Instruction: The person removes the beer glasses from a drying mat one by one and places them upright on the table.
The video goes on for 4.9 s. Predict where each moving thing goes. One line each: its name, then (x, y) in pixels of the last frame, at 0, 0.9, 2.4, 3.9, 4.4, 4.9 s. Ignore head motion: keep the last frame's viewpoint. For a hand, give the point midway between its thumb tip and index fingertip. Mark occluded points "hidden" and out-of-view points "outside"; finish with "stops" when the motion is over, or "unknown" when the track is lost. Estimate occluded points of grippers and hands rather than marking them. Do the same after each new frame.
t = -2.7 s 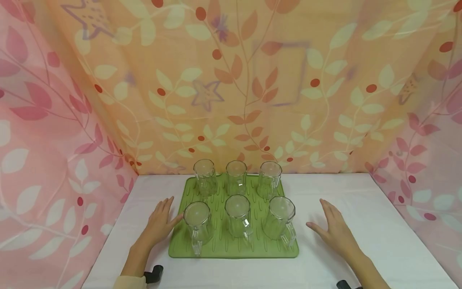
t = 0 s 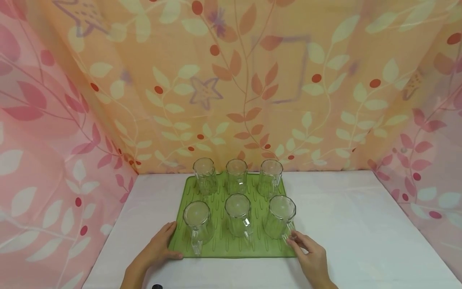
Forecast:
clear glass beer mug: (280, 217) (280, 216) (286, 201) (287, 174) (281, 175) (279, 176)
right hand: (289, 238) (294, 235) (308, 217) (309, 190) (303, 191) (299, 192)

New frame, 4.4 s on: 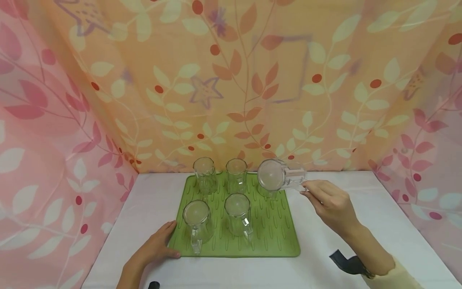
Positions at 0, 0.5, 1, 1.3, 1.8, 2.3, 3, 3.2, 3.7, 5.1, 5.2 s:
clear glass beer mug: (281, 175) (278, 176) (275, 178) (270, 179) (265, 180) (262, 181) (258, 182) (256, 182) (254, 183) (251, 180) (251, 180)
left hand: (177, 241) (177, 241) (172, 212) (177, 195) (193, 174) (210, 162) (239, 163) (246, 166) (251, 174) (249, 170) (248, 170)
right hand: (302, 191) (298, 192) (293, 195) (290, 196) (286, 196) (282, 198) (277, 199) stops

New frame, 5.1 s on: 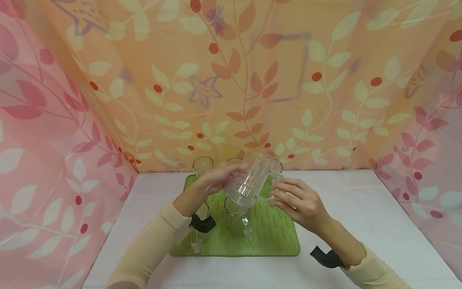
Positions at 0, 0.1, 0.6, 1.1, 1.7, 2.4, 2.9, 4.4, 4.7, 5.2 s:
clear glass beer mug: (250, 180) (251, 179) (249, 177) (249, 182) (248, 193) (249, 198) (250, 197) (257, 185) (263, 177) (274, 168)
left hand: (248, 169) (247, 169) (245, 172) (241, 173) (242, 185) (243, 193) (244, 195) (241, 189) (235, 184) (224, 184)
right hand: (271, 200) (273, 198) (281, 188) (284, 182) (280, 184) (274, 192) (274, 194) (285, 185) (291, 178) (301, 170)

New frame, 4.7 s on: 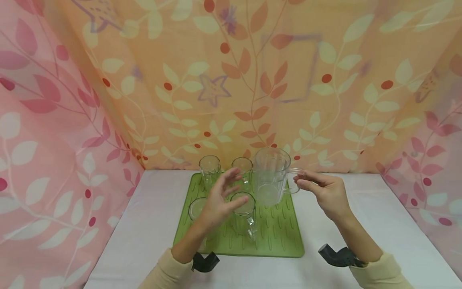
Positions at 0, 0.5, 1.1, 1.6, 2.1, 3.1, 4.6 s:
clear glass beer mug: (271, 177) (281, 168) (296, 158) (305, 154) (312, 153) (314, 163) (314, 170)
left hand: (242, 183) (232, 183) (212, 186) (196, 193) (185, 198) (182, 222) (182, 239)
right hand: (298, 179) (308, 172) (323, 165) (330, 162) (335, 163) (329, 173) (324, 182)

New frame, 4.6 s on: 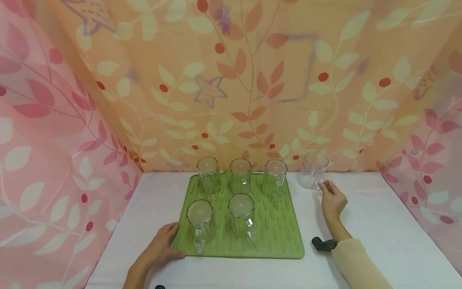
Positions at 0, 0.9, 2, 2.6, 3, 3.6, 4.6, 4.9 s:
right hand: (324, 182) (315, 192) (264, 222) (249, 235) (247, 236) (252, 232) (265, 221) (267, 219)

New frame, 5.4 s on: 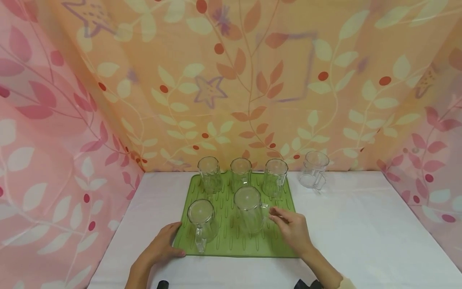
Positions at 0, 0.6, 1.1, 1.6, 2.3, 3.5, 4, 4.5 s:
clear glass beer mug: (249, 210) (257, 192) (259, 186) (261, 184) (260, 183) (261, 177) (262, 175) (260, 173)
right hand: (270, 214) (277, 204) (281, 195) (282, 192) (282, 192) (284, 189) stops

